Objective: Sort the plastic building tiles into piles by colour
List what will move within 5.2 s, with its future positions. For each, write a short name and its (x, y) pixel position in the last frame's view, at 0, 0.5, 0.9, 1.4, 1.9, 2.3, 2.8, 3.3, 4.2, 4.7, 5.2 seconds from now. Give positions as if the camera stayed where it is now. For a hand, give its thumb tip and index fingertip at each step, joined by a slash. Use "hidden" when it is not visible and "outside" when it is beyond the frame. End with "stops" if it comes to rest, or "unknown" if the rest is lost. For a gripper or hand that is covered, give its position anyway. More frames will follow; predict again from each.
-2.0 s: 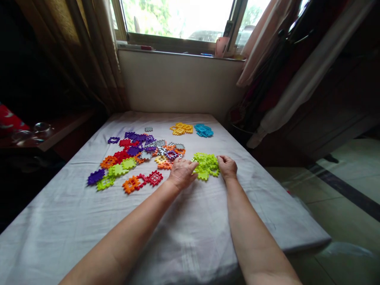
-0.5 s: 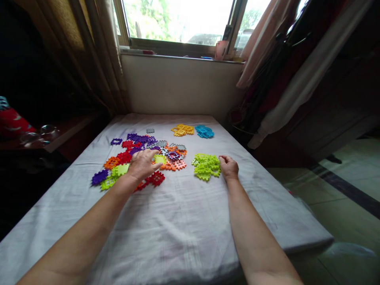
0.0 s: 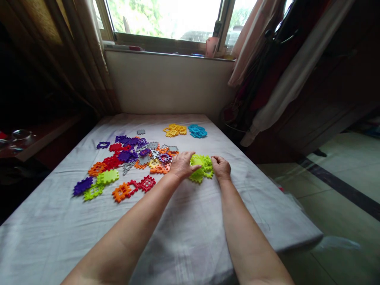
solid lime green tile: (110, 176) (110, 176) (110, 176) (169, 161) (195, 160) stops
lime green window tile: (102, 180) (102, 180) (102, 180) (102, 180) (102, 180) (102, 180) (106, 179) (106, 177) (163, 175) (207, 157) hidden
left hand: (199, 166)/(194, 154) (141, 172)/(143, 166) (111, 181)/(110, 172) (169, 167)/(167, 157) (186, 166)/(184, 157) (117, 177)/(116, 169) (106, 183)/(104, 178) (106, 182)/(106, 180) (156, 172)/(158, 175) (117, 179)/(117, 177) (93, 196)/(92, 188)
right hand: (212, 158)/(210, 158) (212, 159)/(210, 159) (212, 159)/(210, 159) (212, 159)/(209, 159) (211, 158)/(208, 159) (211, 160)/(209, 160) (210, 160)/(209, 160) (211, 160)/(209, 159) (173, 170)/(171, 168) (212, 155)/(210, 158) unknown

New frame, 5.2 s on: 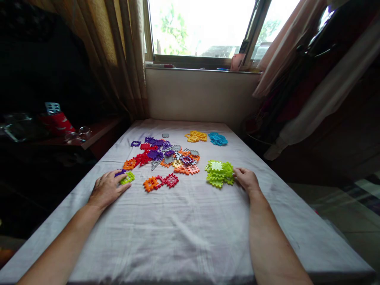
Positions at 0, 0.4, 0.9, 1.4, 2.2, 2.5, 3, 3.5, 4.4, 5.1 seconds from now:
lime green window tile: (127, 178) (142, 163) (217, 164) hidden hidden hidden hidden hidden hidden hidden
pile of lime green tiles: (220, 173) (220, 173) (220, 173) (219, 169) (231, 152) (232, 150) (231, 150) (230, 154) stops
heap of mixed-colour tiles: (163, 155) (163, 155) (163, 155) (163, 155) (163, 155) (163, 155) (163, 155) (157, 154) (157, 167) (157, 168)
left hand: (129, 182)/(127, 176) (139, 168)/(140, 167) (214, 166)/(213, 168) (178, 171)/(181, 169) (167, 171)/(170, 164) (167, 172)/(170, 164) (167, 172)/(170, 167) (159, 167)/(162, 164) (127, 163)/(127, 159) (128, 161)/(125, 158)

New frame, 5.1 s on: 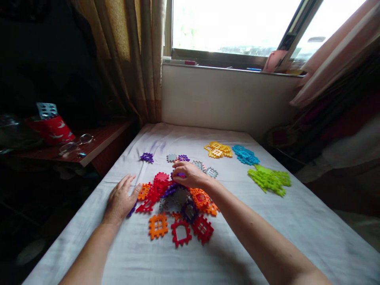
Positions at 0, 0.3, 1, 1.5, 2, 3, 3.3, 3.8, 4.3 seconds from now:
heap of mixed-colour tiles: (176, 196) (177, 193) (175, 201) (178, 188) (181, 194) stops
orange window tile: hidden hidden hidden hidden hidden (227, 265) (253, 231) outside outside
orange tile: hidden hidden hidden hidden hidden (186, 207) (186, 207) (188, 209) (226, 199)
orange arch tile: hidden hidden hidden hidden (171, 238) (171, 238) (171, 238) (172, 232) (171, 229)
red arch tile: (181, 232) (181, 232) (181, 232) (176, 227) (170, 224) (160, 217) (160, 217) hidden hidden
red window tile: (203, 229) (203, 229) (203, 233) (192, 222) (197, 223) stops
left hand: (139, 184)/(135, 176) (148, 163)/(141, 156) (156, 218)/(156, 187) (183, 206)/(183, 190) (173, 238)/(170, 198) (151, 205)/(153, 193) (148, 204)/(150, 193) (174, 224)/(170, 207) (172, 228)/(169, 209)
right hand: (173, 178)/(172, 179) (206, 178)/(204, 174) (194, 220)/(195, 185) (194, 201)/(197, 180) (198, 225)/(201, 194) (206, 204)/(201, 200) (236, 200)/(231, 198) (193, 212)/(194, 208) (224, 202)/(224, 202)

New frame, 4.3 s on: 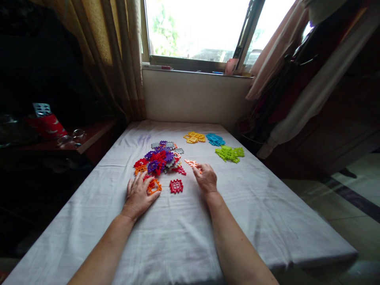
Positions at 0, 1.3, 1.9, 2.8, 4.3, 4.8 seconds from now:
orange tile: (191, 163) (201, 178) (201, 178) (201, 178) (201, 178) hidden
orange arch tile: (154, 186) (174, 177) (211, 172) (207, 178) (206, 179) hidden
orange window tile: hidden hidden (148, 184) (148, 184) (206, 176) hidden
red arch tile: hidden hidden (149, 183) (130, 178) (132, 182) (132, 182)
red window tile: (176, 186) (176, 186) (176, 186) (176, 186) (166, 184) (166, 184)
left hand: (156, 191)/(154, 179) (163, 191)/(159, 176) (148, 188)/(144, 180) (147, 188)/(147, 186) (164, 192)/(164, 191) (142, 178)/(136, 169)
right hand: (193, 168)/(194, 169) (179, 176)/(178, 176) (218, 170)/(216, 170) (213, 174)/(211, 175) (208, 172)/(209, 169) (197, 178)/(196, 171)

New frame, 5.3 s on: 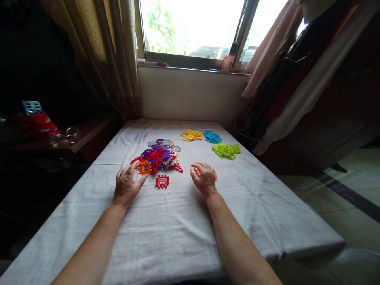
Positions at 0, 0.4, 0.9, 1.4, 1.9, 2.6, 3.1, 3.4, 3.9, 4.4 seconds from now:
heap of mixed-colour tiles: (157, 157) (157, 157) (154, 156) (148, 161) stops
orange window tile: (144, 168) (178, 176) (198, 171) hidden hidden hidden hidden hidden hidden hidden
orange tile: hidden hidden hidden hidden (152, 170) (159, 168) (205, 170) hidden hidden hidden
orange tile: hidden hidden hidden hidden hidden hidden (160, 157) (160, 157) (159, 155) (206, 162)
purple window tile: hidden hidden hidden (108, 181) (95, 187) (95, 187) (95, 187) (95, 187) (95, 187) (112, 180)
left hand: (146, 174)/(140, 161) (175, 183)/(174, 165) (156, 173)/(153, 164) (136, 173)/(132, 168) (144, 180)/(145, 174) (136, 179)/(142, 173) (140, 178)/(142, 174) (140, 178)/(142, 174) (137, 174)/(139, 172) (118, 172)/(114, 171)
right hand: (191, 170)/(189, 167) (182, 172)/(179, 169) (203, 167)/(202, 162) (163, 166)/(165, 157) (154, 172)/(153, 174) (164, 167)/(163, 164) (213, 165)/(211, 162) (183, 160)/(181, 160) (163, 157)/(162, 157) (208, 166)/(207, 164)

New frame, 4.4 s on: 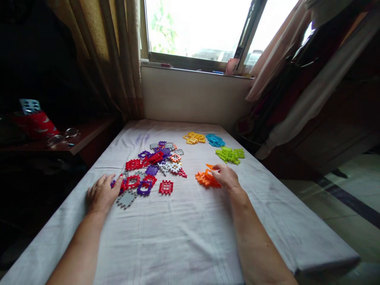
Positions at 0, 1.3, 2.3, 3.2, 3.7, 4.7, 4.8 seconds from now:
heap of mixed-colour tiles: (153, 165) (153, 165) (153, 169) (148, 172) stops
orange lattice tile: hidden hidden (173, 147) (173, 147) (175, 144) (202, 158) hidden
purple window tile: (113, 184) (128, 182) (127, 180) hidden hidden hidden hidden
left hand: (119, 177)/(115, 175) (133, 178)/(132, 173) (131, 176)/(130, 170) (128, 174)/(128, 169) stops
right hand: (212, 171)/(211, 169) (205, 178)/(208, 168) (151, 158)/(157, 152) (161, 156)/(160, 157) (175, 147)/(177, 144) (167, 150)/(166, 149) (161, 150)/(162, 148)

